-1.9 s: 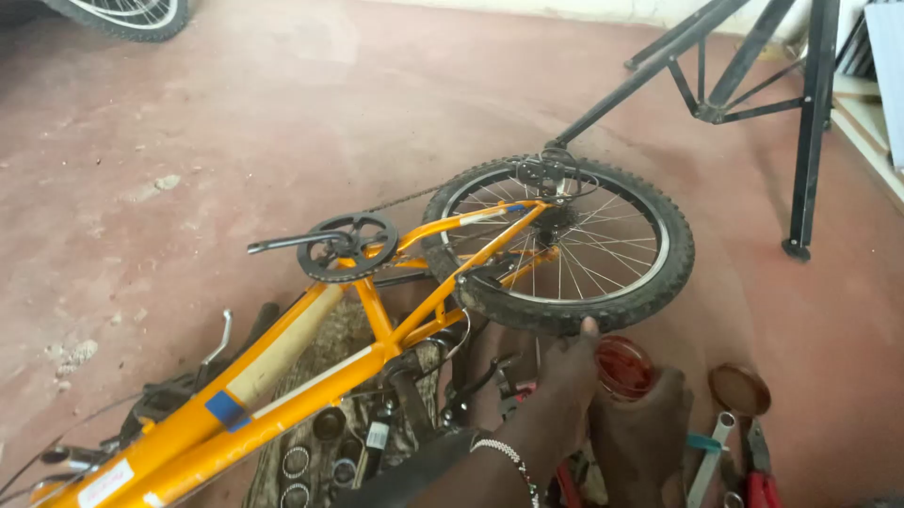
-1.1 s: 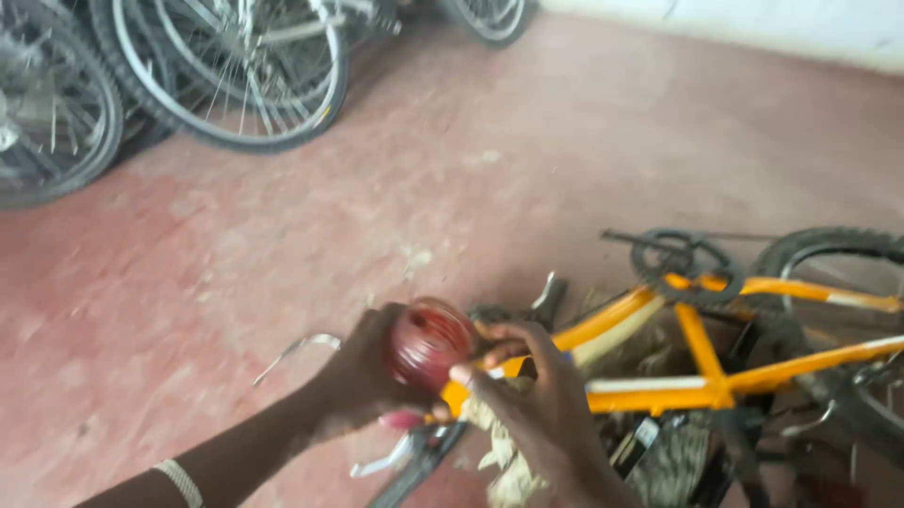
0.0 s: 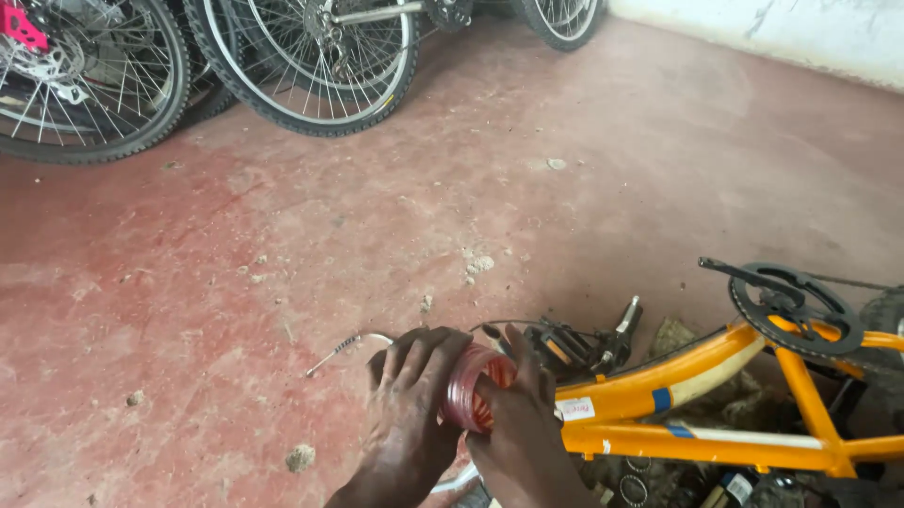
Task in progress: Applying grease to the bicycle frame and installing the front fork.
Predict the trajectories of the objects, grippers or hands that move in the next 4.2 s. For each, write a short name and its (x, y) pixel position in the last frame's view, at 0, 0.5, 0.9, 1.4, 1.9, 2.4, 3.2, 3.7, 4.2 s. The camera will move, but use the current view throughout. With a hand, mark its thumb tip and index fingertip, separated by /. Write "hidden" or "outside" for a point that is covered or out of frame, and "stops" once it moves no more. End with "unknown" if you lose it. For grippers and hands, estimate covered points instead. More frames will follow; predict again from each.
red grease jar: (477, 388) (404, 363) (400, 394) (390, 410) (398, 430) stops
orange bicycle frame with rear wheel: (749, 395) (749, 395) (749, 395) (749, 395) (749, 395) (753, 396) (754, 395) (753, 397) (738, 377)
left hand: (467, 408)/(466, 339) (431, 414)/(389, 339) (435, 433)/(393, 370) (425, 442)/(380, 384) (496, 424)/(473, 433) (532, 442)/(492, 460) (528, 443)/(504, 442) (546, 453)/(500, 427) (521, 403)/(493, 399)
right hand: (481, 438)/(466, 385) (551, 368)/(536, 329) (542, 368)/(517, 366) (542, 364)/(520, 365) (540, 365)/(526, 375) (539, 372)/(521, 375) (528, 357)/(520, 366) (519, 341)/(510, 357) (546, 330)/(528, 323)

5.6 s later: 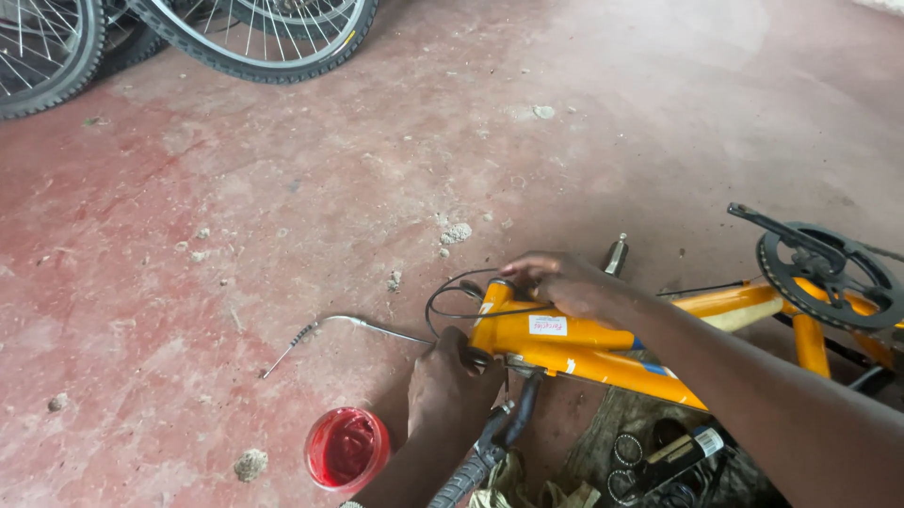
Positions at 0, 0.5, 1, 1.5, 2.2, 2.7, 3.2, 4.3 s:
red grease jar: (347, 449) (347, 449) (347, 449) (347, 449) (347, 449) (347, 449) (347, 449) (392, 366)
orange bicycle frame with rear wheel: (749, 346) (739, 345) (738, 339) (732, 337) (748, 344) (754, 359) (755, 379) (756, 395)
left hand: (495, 364)/(471, 357) (492, 365)/(472, 372) (491, 360)/(473, 369) (492, 362)/(472, 370) (494, 369)/(476, 377) (503, 375)/(479, 382) (351, 458)/(300, 386) (405, 425)/(374, 335)
right hand: (542, 297)/(504, 278) (540, 288)/(524, 289) (507, 287)/(508, 297) (499, 284)/(512, 278) (485, 275)/(532, 291) (492, 286)/(496, 288) (492, 309)/(488, 267) (456, 369)/(442, 380)

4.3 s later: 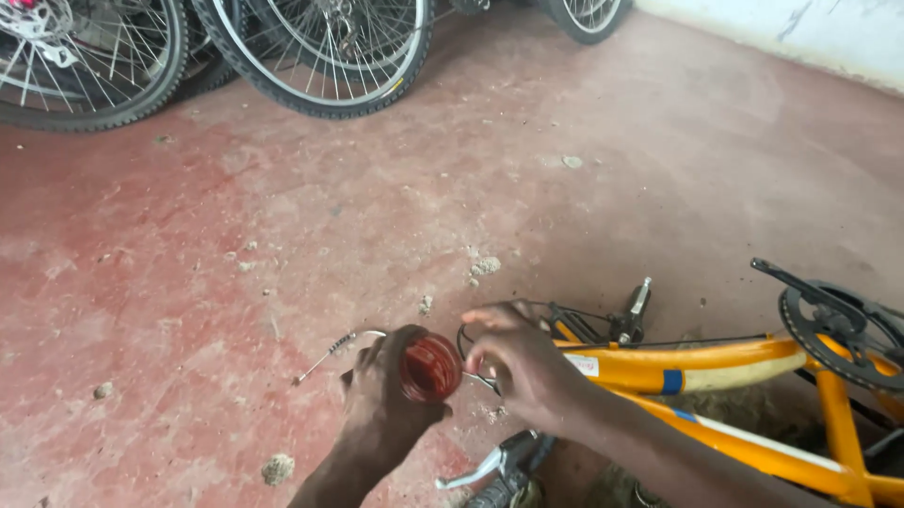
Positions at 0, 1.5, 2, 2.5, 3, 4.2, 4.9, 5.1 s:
red grease jar: (427, 368) (404, 376) stops
orange bicycle frame with rear wheel: (770, 402) (797, 378) (885, 399) outside outside outside outside outside
left hand: (442, 419)/(419, 334) (541, 341)/(502, 347) (534, 344)/(523, 343) (612, 328)/(582, 335) (516, 289)/(549, 330) (517, 301)/(545, 333) (526, 306)/(543, 324) (514, 307)/(530, 321)

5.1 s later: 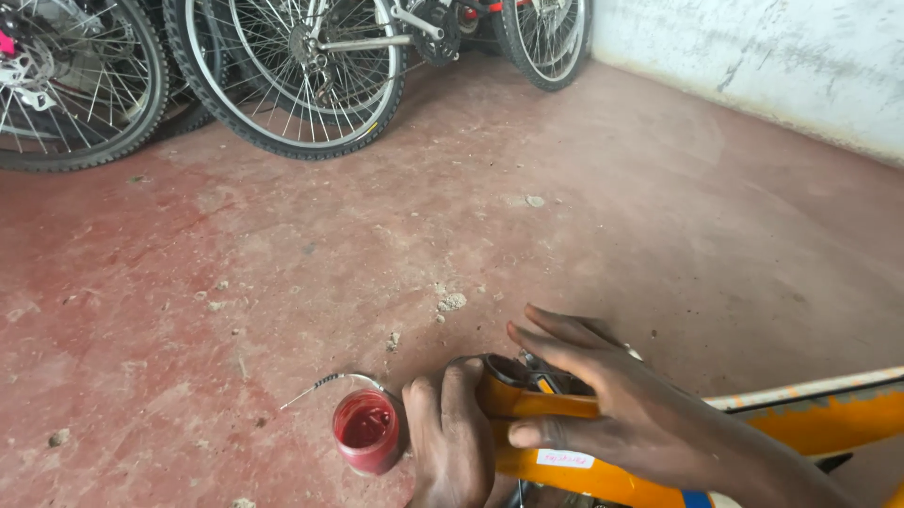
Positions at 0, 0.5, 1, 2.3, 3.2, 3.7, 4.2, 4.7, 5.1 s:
orange bicycle frame with rear wheel: (805, 440) (803, 436) (791, 424) (727, 412) (730, 463) (729, 452) (731, 462) (763, 388) (738, 348)
left hand: (469, 367)/(488, 379) (471, 375)/(489, 383) (475, 357)/(511, 373) (469, 347)/(493, 384) (457, 417)/(457, 418) (464, 464)/(479, 494) (484, 445)/(444, 460) (587, 423)/(569, 347) (611, 339)/(558, 326)
right hand: (518, 440)/(516, 338) (533, 454)/(519, 385) (538, 418)/(525, 374) (518, 388)/(509, 357) (568, 445)/(565, 387) outside outside outside (833, 431)/(840, 441)

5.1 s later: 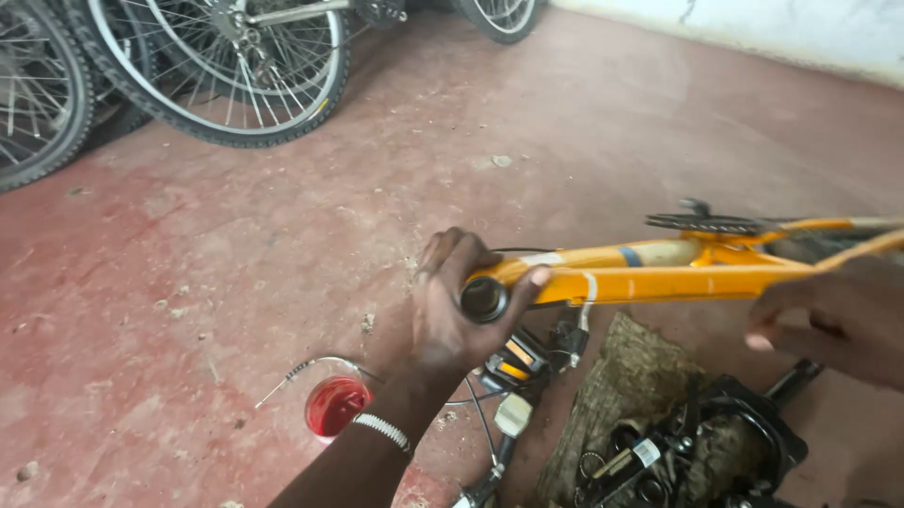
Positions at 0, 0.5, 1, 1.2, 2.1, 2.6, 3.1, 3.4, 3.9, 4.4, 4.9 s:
red grease jar: (336, 406) (336, 406) (336, 406) (336, 406) (465, 408) (396, 436) (363, 435) stops
orange bicycle frame with rear wheel: (671, 272) (568, 301) (584, 282) (553, 292) (547, 298) (544, 291) (547, 292) (549, 291) (547, 292) (550, 289) (556, 288)
left hand: (544, 278)/(496, 274) (451, 356)/(425, 364) (432, 357)/(403, 346) (426, 362)/(399, 344) (419, 341)/(390, 349) (424, 340)/(393, 352) (428, 345)/(398, 352) (432, 345)/(399, 350) (429, 345)/(397, 351) (436, 344)/(401, 353) (413, 364)/(380, 356)
right hand: (767, 338)/(773, 346) (626, 299)/(635, 296) (417, 340)/(399, 299) (312, 451)/(307, 370) (472, 433)/(489, 328) (454, 461)/(434, 426) (429, 463)/(426, 444) (432, 458)/(434, 442) (437, 457)/(426, 427) (404, 418)/(385, 379) (335, 439)/(371, 369)

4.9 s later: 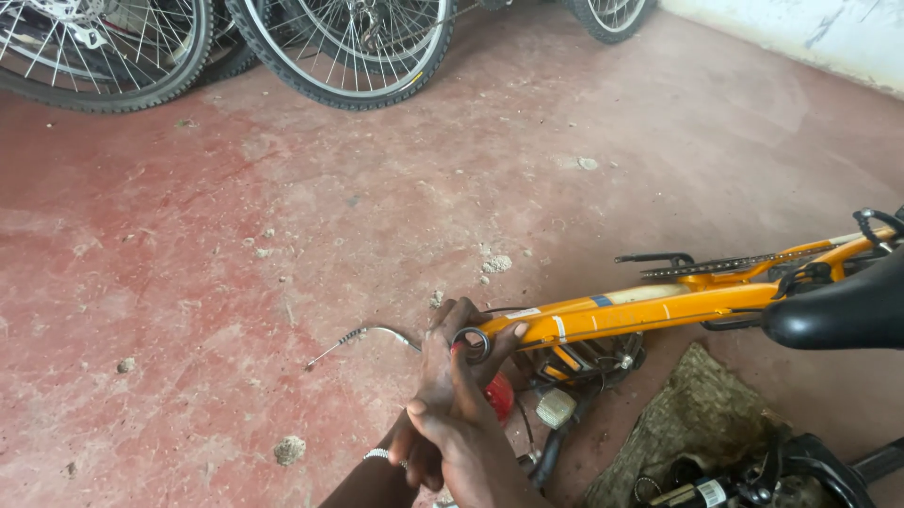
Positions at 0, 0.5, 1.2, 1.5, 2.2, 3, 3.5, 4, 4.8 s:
left hand: (489, 350)/(457, 336) (433, 338)/(460, 313) (501, 339)/(480, 327) (504, 342)/(481, 327) (503, 336)/(484, 320) (506, 335)/(482, 324) (509, 341)/(481, 329) (506, 335)/(479, 326) (513, 330)/(475, 325)
right hand: (420, 405)/(452, 346) (452, 362)/(449, 330) (528, 318)/(465, 336) (529, 320)/(474, 335) (530, 358)/(481, 361) (502, 377)/(463, 349) (509, 346)/(477, 333) (507, 334)/(482, 333) (499, 424)/(498, 420)

